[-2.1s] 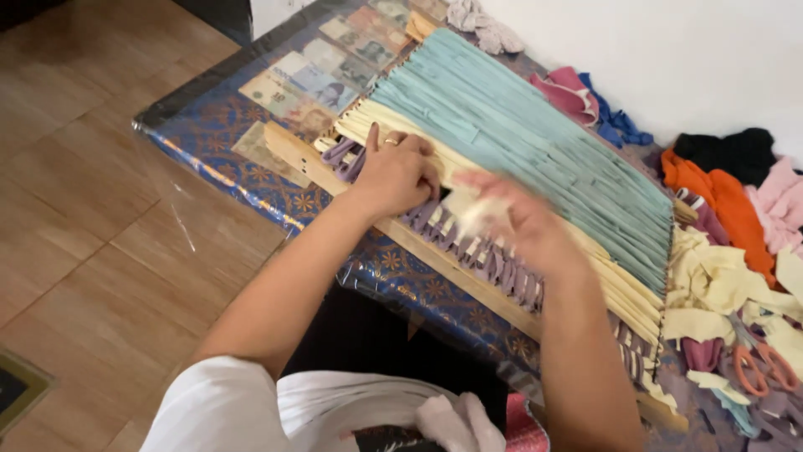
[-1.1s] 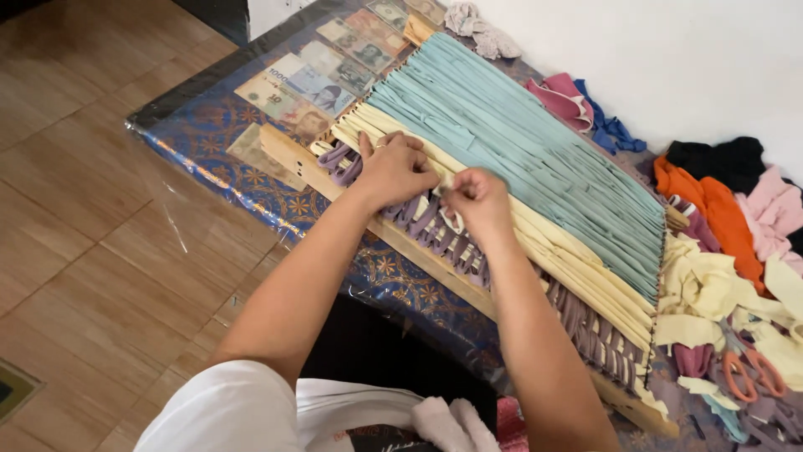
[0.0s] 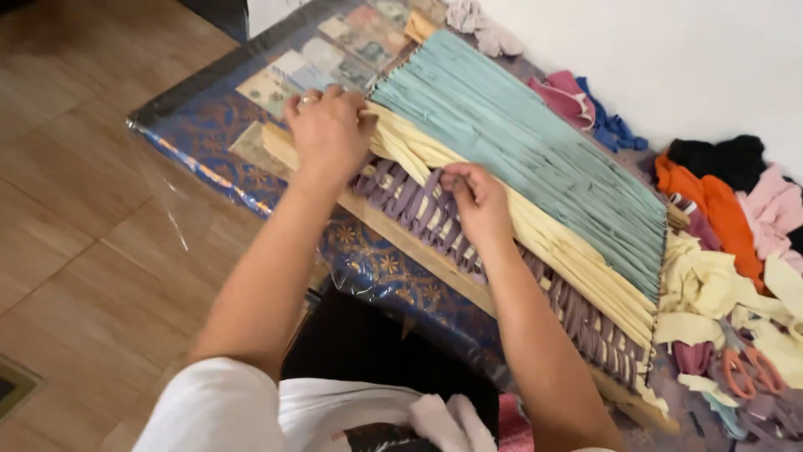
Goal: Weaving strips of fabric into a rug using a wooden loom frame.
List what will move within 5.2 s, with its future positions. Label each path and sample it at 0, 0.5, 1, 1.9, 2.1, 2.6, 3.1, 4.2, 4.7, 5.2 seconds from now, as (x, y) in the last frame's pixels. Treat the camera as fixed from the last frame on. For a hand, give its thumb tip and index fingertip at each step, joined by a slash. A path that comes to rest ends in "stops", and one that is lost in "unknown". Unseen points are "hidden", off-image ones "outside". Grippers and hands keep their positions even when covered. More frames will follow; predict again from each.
cream fabric strip: (399, 153) (479, 137) (474, 141) (426, 182) (422, 185) (429, 178) (392, 150) (425, 165) (407, 188) (428, 192)
left hand: (368, 119)/(358, 114) (428, 164)/(420, 149) (434, 182)/(420, 165) (428, 174)/(428, 167) (420, 170)/(425, 168) (427, 186)/(425, 172) (373, 137)/(363, 133) (415, 175)/(409, 168) (413, 170)/(417, 165) (408, 173)/(411, 165)
right hand: (456, 185)/(446, 172) (477, 136)/(457, 136) (482, 145)/(483, 135) (422, 190)/(431, 194) (422, 194)/(430, 199) (440, 189)/(433, 180) (474, 155)/(472, 140) (426, 177)/(434, 169) (419, 188)/(417, 189) (429, 175)/(422, 175)

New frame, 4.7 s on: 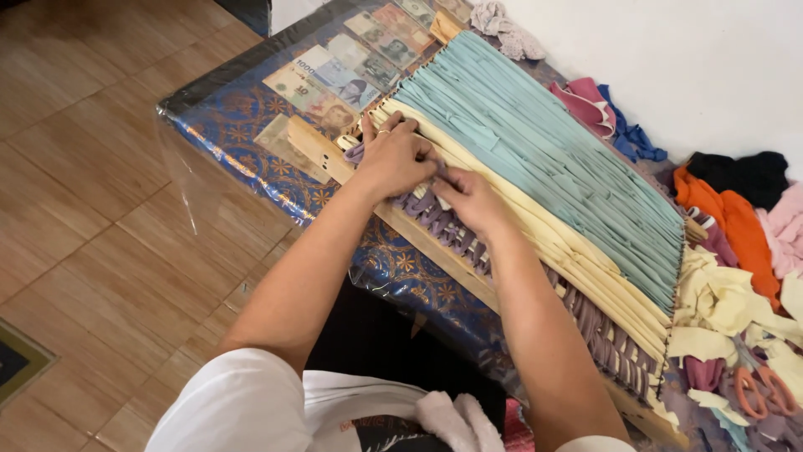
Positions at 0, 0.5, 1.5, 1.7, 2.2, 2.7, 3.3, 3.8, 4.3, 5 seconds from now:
cream fabric strip: (424, 187) (445, 192) (454, 130) (455, 134) (424, 173) (423, 180) (414, 178) (395, 145) (430, 126) (418, 144)
left hand: (432, 169)/(435, 164) (426, 172)/(429, 164) (414, 160)/(414, 157) (423, 155)/(408, 145) (422, 158)/(416, 154) (416, 160)/(422, 152) (409, 152)/(406, 146) (383, 131)/(376, 125) (402, 138)/(395, 140) (412, 151)/(403, 148)
right hand: (436, 188)/(434, 188) (448, 175)/(441, 175) (455, 138)/(446, 141) (453, 139)/(446, 140) (422, 181)/(431, 171) (430, 165)/(430, 169) (437, 161)/(433, 162) (428, 170)/(441, 156) (430, 142)/(431, 154) (418, 162)/(422, 153)

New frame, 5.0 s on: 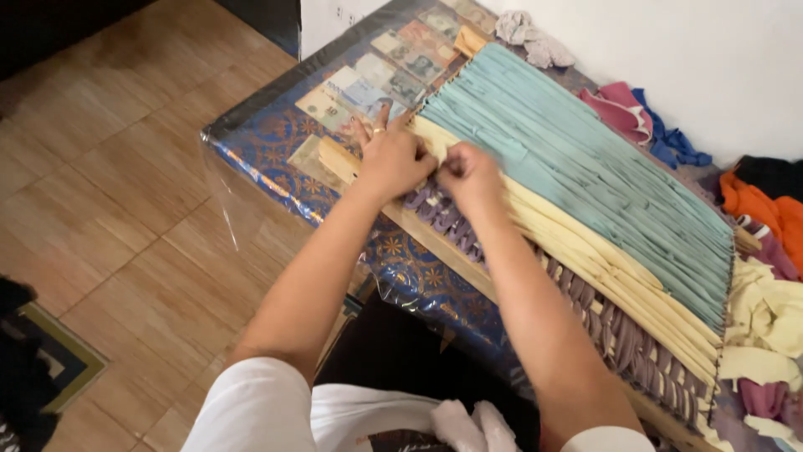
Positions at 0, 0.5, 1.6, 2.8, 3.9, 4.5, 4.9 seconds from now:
cream fabric strip: (438, 156) (441, 176) (429, 152) (425, 170) (406, 147) (396, 146) (395, 144)
left hand: (431, 163)/(423, 160) (427, 169)/(433, 164) (420, 143)/(415, 148) (409, 162)/(419, 156) (398, 144)/(393, 145) (382, 138)/(382, 138) (380, 138)/(374, 139)
right hand: (439, 173)/(443, 164) (444, 159)/(443, 183) (437, 164)/(436, 154) (429, 151)/(427, 153) (438, 155)/(440, 166) (436, 157)/(437, 160) (435, 156)/(436, 159)

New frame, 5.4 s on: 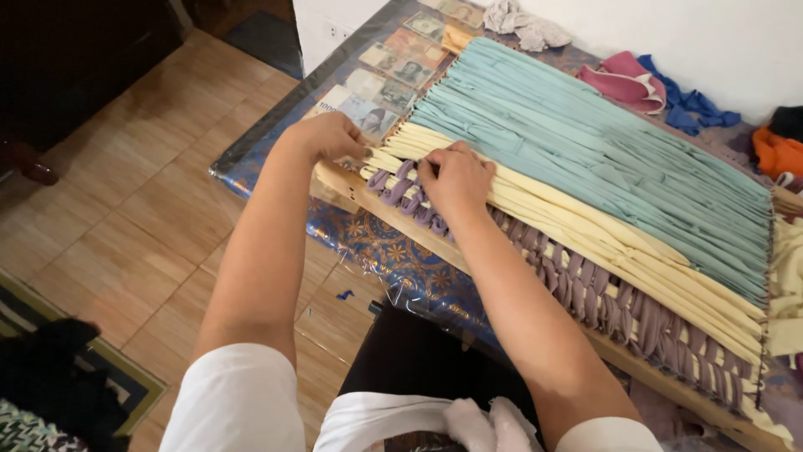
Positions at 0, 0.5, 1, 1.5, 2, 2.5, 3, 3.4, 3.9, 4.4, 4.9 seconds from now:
left hand: (362, 158)/(361, 153) (364, 163)/(361, 153) (367, 148)/(369, 135) (480, 200)/(486, 192) (476, 205)/(472, 202) (610, 289)/(599, 281) (640, 296)/(626, 293) (645, 322)/(651, 309) (647, 320)/(670, 312) (654, 318)/(645, 312) (661, 327)/(657, 317)
right hand: (422, 165)/(425, 167) (426, 165)/(428, 167) (445, 164)/(433, 151) (570, 256)/(567, 240) (596, 252)/(585, 255) (769, 357)/(717, 348) (728, 338)/(704, 351) (754, 345)/(709, 333) (721, 355)/(693, 341) (750, 348)/(715, 359) outside/(786, 350)

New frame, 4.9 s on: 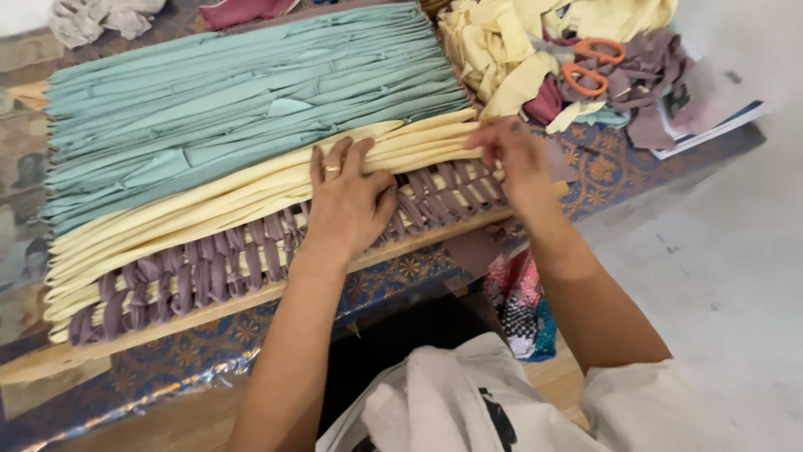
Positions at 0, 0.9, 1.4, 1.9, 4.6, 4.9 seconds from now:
cream fabric strip: hidden hidden hidden (269, 204) hidden (483, 96)
left hand: (394, 196)/(390, 188) (407, 191)/(410, 176) (279, 195)/(279, 174) (40, 295)/(37, 282) (471, 139)/(460, 134) (459, 138)/(457, 134)
right hand: (514, 120)/(459, 141) (481, 151)/(468, 163) (486, 147)/(488, 139) (466, 149)/(465, 151) unknown

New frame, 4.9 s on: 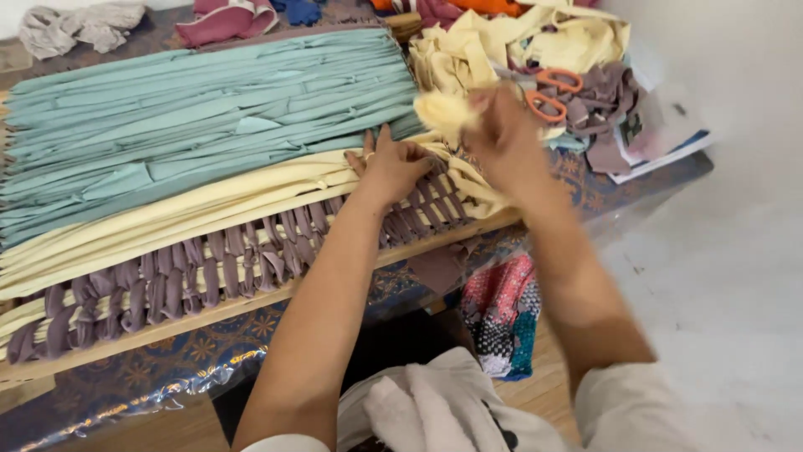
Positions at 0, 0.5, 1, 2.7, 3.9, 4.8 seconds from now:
cream fabric strip: (452, 126) (457, 163) (446, 148) (255, 221) (541, 81) (549, 153)
left hand: (429, 163)/(428, 160) (429, 159)/(431, 154) (427, 153)/(423, 154) (32, 251)/(88, 252) (384, 150)/(390, 131) (424, 163)/(418, 159)
right hand: (466, 136)/(469, 105) (454, 176)/(446, 166) (446, 159)/(444, 153) (459, 162)/(449, 152) (314, 57)/outside outside

